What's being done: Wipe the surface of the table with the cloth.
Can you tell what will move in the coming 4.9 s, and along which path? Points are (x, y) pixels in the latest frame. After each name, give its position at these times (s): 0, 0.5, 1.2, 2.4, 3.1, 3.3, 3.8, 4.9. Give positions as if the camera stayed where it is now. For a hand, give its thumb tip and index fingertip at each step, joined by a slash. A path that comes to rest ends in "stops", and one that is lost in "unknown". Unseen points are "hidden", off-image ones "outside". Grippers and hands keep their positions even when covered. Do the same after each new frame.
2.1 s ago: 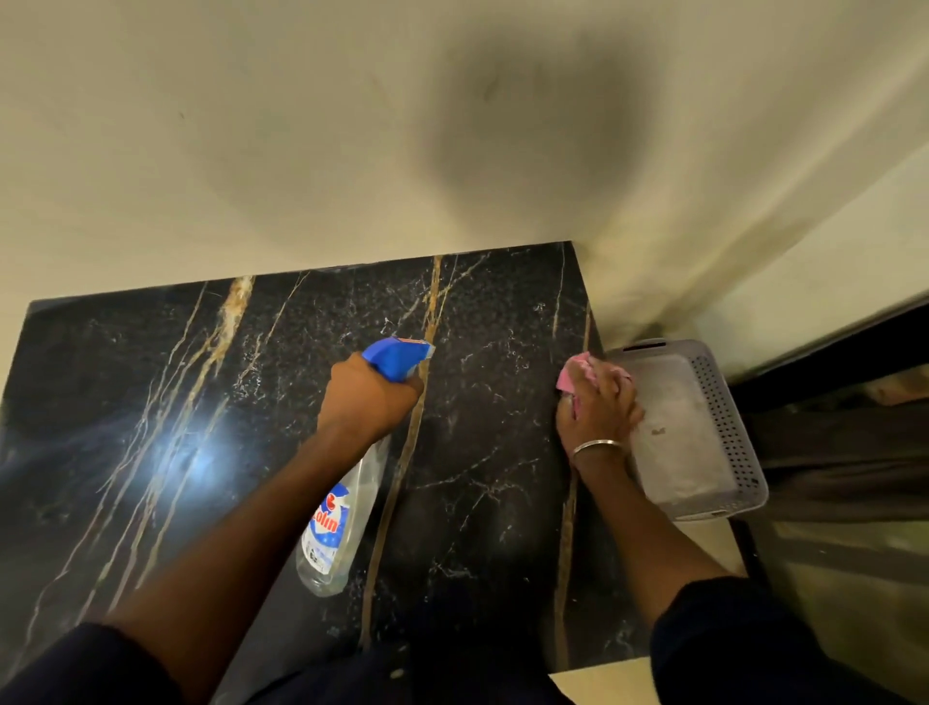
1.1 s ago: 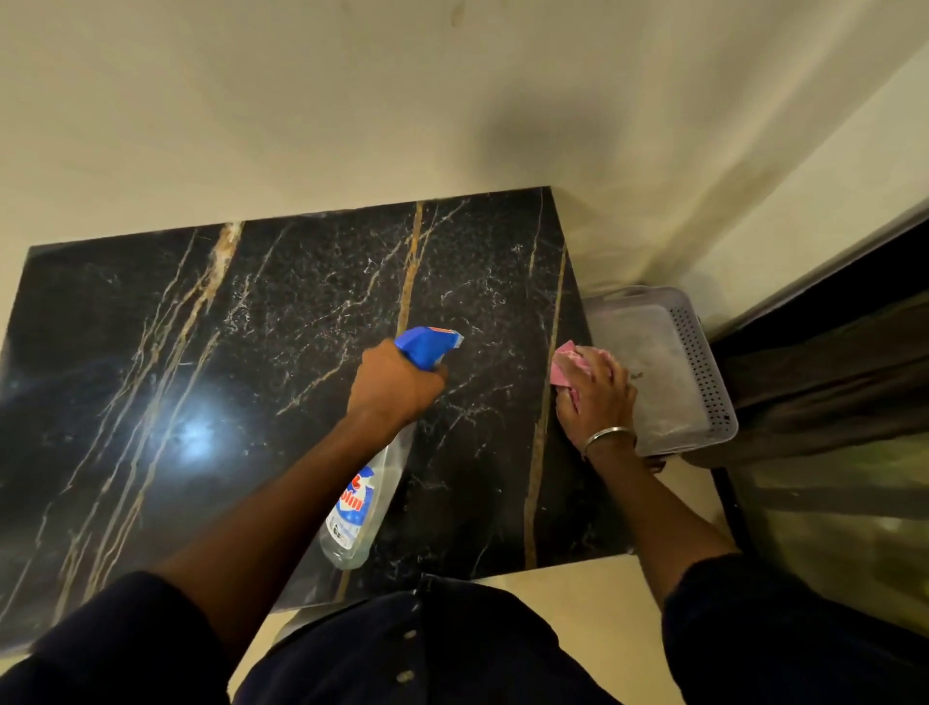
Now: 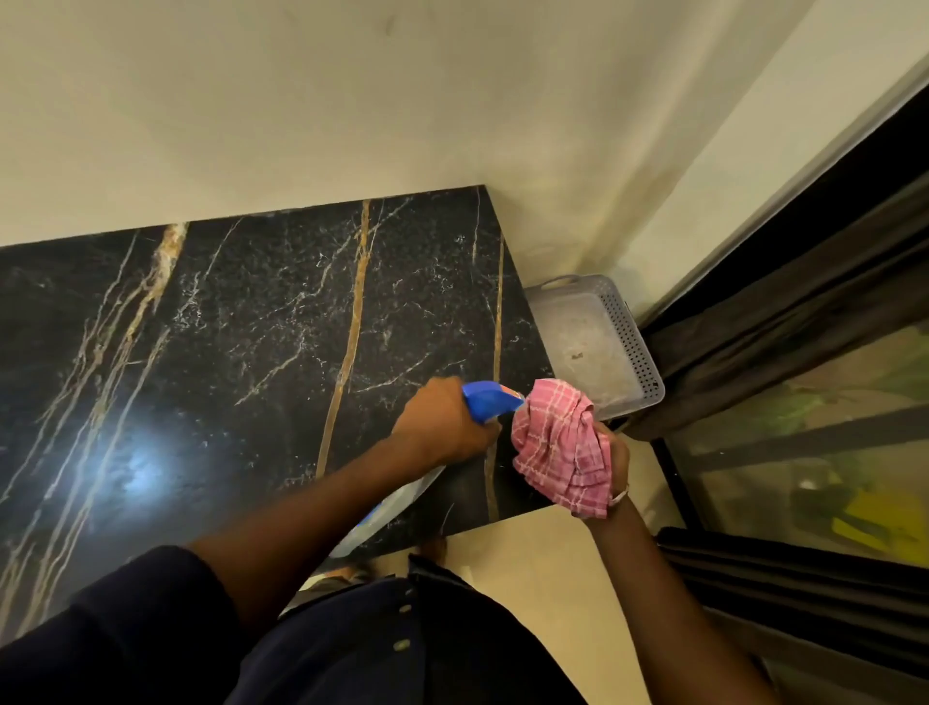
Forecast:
clear spray bottle with blue trigger: (409, 471) (433, 499) (409, 454) (388, 461) (400, 357) (396, 344) (390, 355) (342, 319)
pink checked cloth: (572, 458) (582, 462) (563, 422) (562, 427) (487, 227) (477, 199) (497, 257) (479, 206)

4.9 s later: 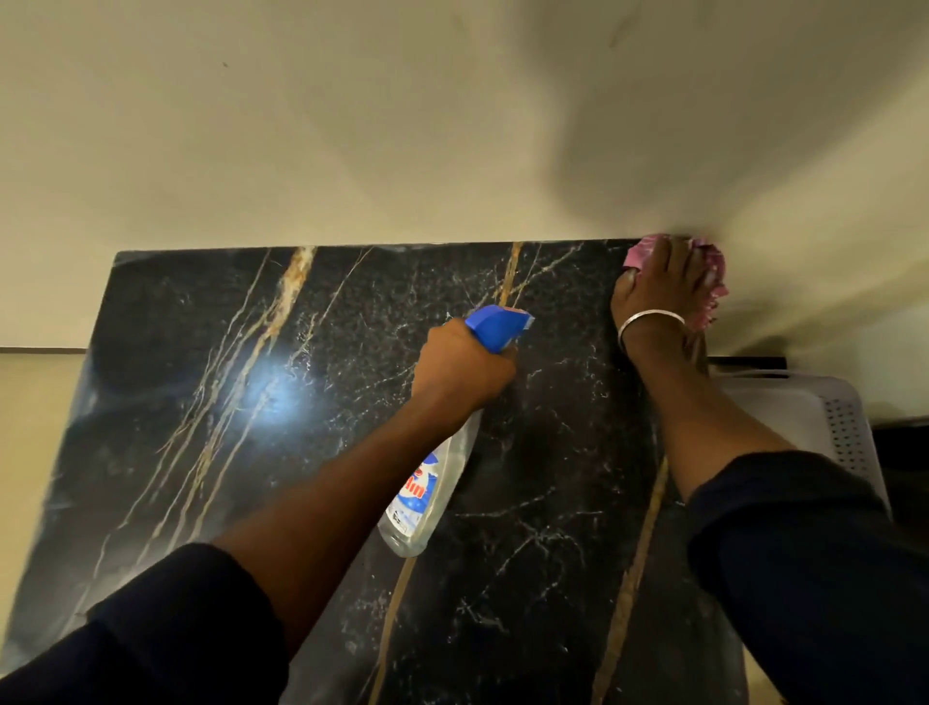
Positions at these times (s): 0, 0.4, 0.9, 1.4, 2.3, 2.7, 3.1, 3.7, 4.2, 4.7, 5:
clear spray bottle with blue trigger: (451, 448) (340, 426) (248, 414) (335, 398) (106, 375) (26, 372) outside outside outside outside outside
pink checked cloth: (678, 276) (511, 280) (375, 270) (640, 270) (311, 282) (147, 278) (122, 290) (82, 466) (113, 300) (104, 328) (74, 445)
left hand: (508, 348)/(494, 333) (393, 332)/(379, 328) (297, 320)/(283, 312) (387, 305)/(373, 297) (133, 287)/(122, 280) (33, 287)/(24, 280) outside outside outside outside outside
right hand: (631, 281)/(666, 245) (464, 286)/(497, 249) (348, 302)/(354, 251) (606, 277)/(633, 254) (271, 281)/(305, 252) (111, 293)/(130, 256) (94, 315)/(97, 276) (44, 511)/(37, 460) (84, 319)/(97, 283) (75, 347)/(88, 310) (38, 467)/(52, 423)

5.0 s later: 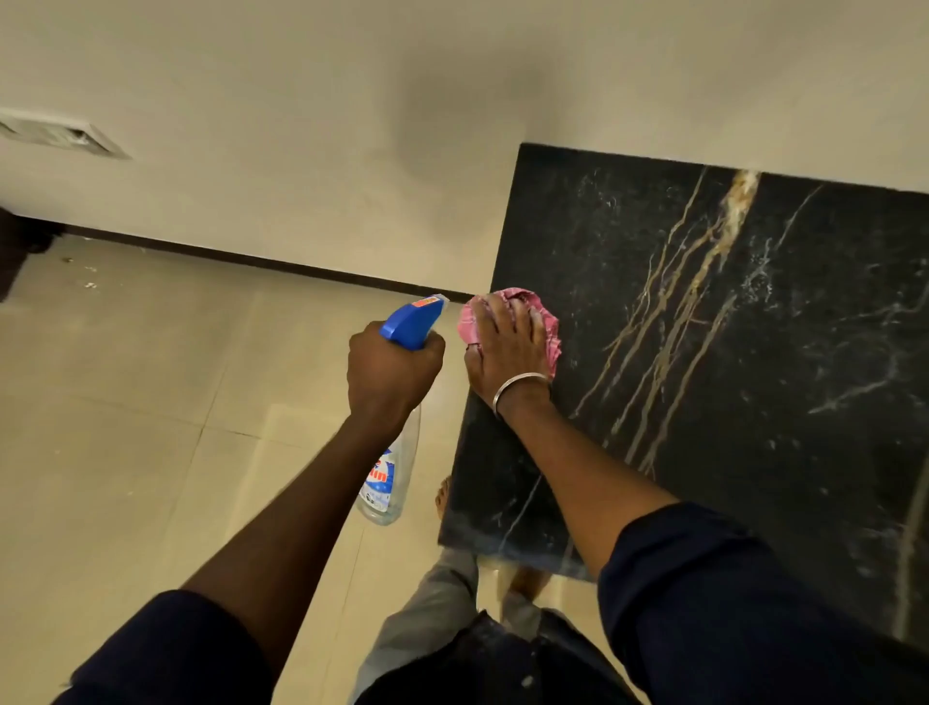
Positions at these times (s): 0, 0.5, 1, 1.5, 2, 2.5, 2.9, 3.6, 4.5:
clear spray bottle with blue trigger: (404, 433) (386, 585) (407, 644) (587, 680) outside (463, 666) (473, 657) outside outside
pink checked cloth: (511, 329) (490, 480) (523, 528) (823, 602) (647, 542) (497, 516) (506, 508) (879, 570) outside
left hand: (429, 336)/(416, 341) (426, 470)/(409, 475) (465, 541)/(446, 547) (653, 577)/(633, 571) (610, 599)/(614, 644) (477, 532)/(455, 557) (499, 529)/(474, 543) (899, 591)/(895, 606) outside
right hand: (471, 345)/(483, 302) (444, 504)/(454, 452) (475, 552)/(482, 504) (777, 609)/(790, 557) (600, 570)/(619, 510) (444, 578)/(467, 506) (455, 546)/(455, 492) (829, 598)/(831, 540) outside

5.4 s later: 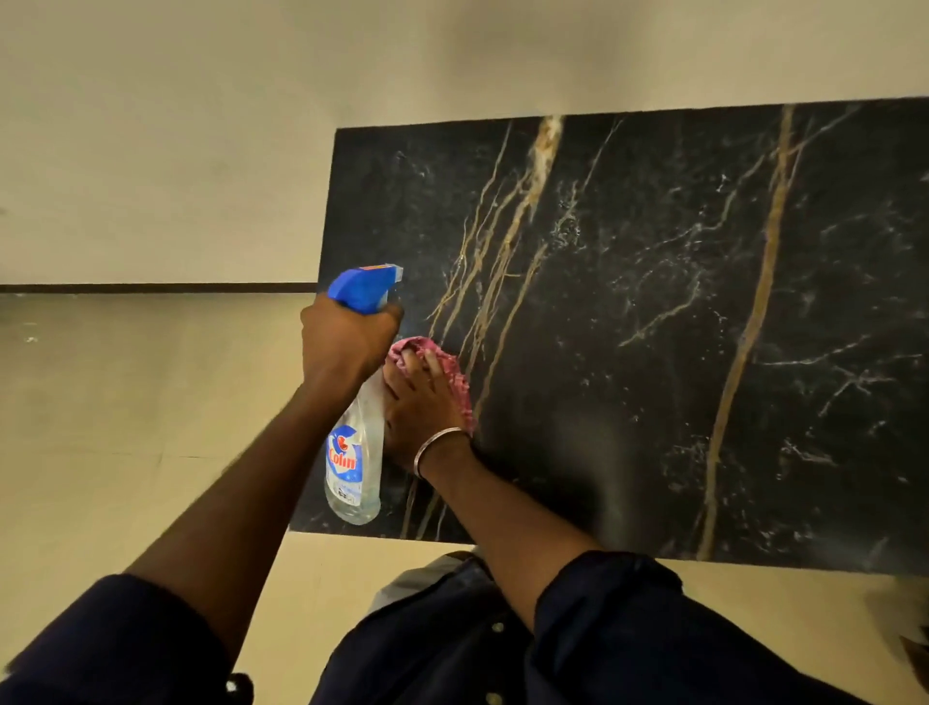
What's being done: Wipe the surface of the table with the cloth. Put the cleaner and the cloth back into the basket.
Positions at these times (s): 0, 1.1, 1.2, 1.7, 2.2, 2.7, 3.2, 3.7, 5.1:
clear spray bottle with blue trigger: (364, 404) (575, 252) (558, 239) (480, 246) (518, 318) (563, 337) outside outside outside
pink checked cloth: (430, 375) (837, 230) (755, 203) (554, 253) (827, 325) (776, 395) outside outside outside
left hand: (389, 304)/(374, 308) (614, 152)/(596, 152) (590, 141)/(573, 147) (499, 155)/(485, 166) (546, 218)/(535, 240) (605, 243)/(583, 264) outside outside outside
right hand: (379, 421)/(384, 371) (783, 235)/(816, 200) (709, 214)/(729, 176) (528, 296)/(518, 244) (779, 340)/(795, 291) (834, 372)/(801, 361) outside outside outside

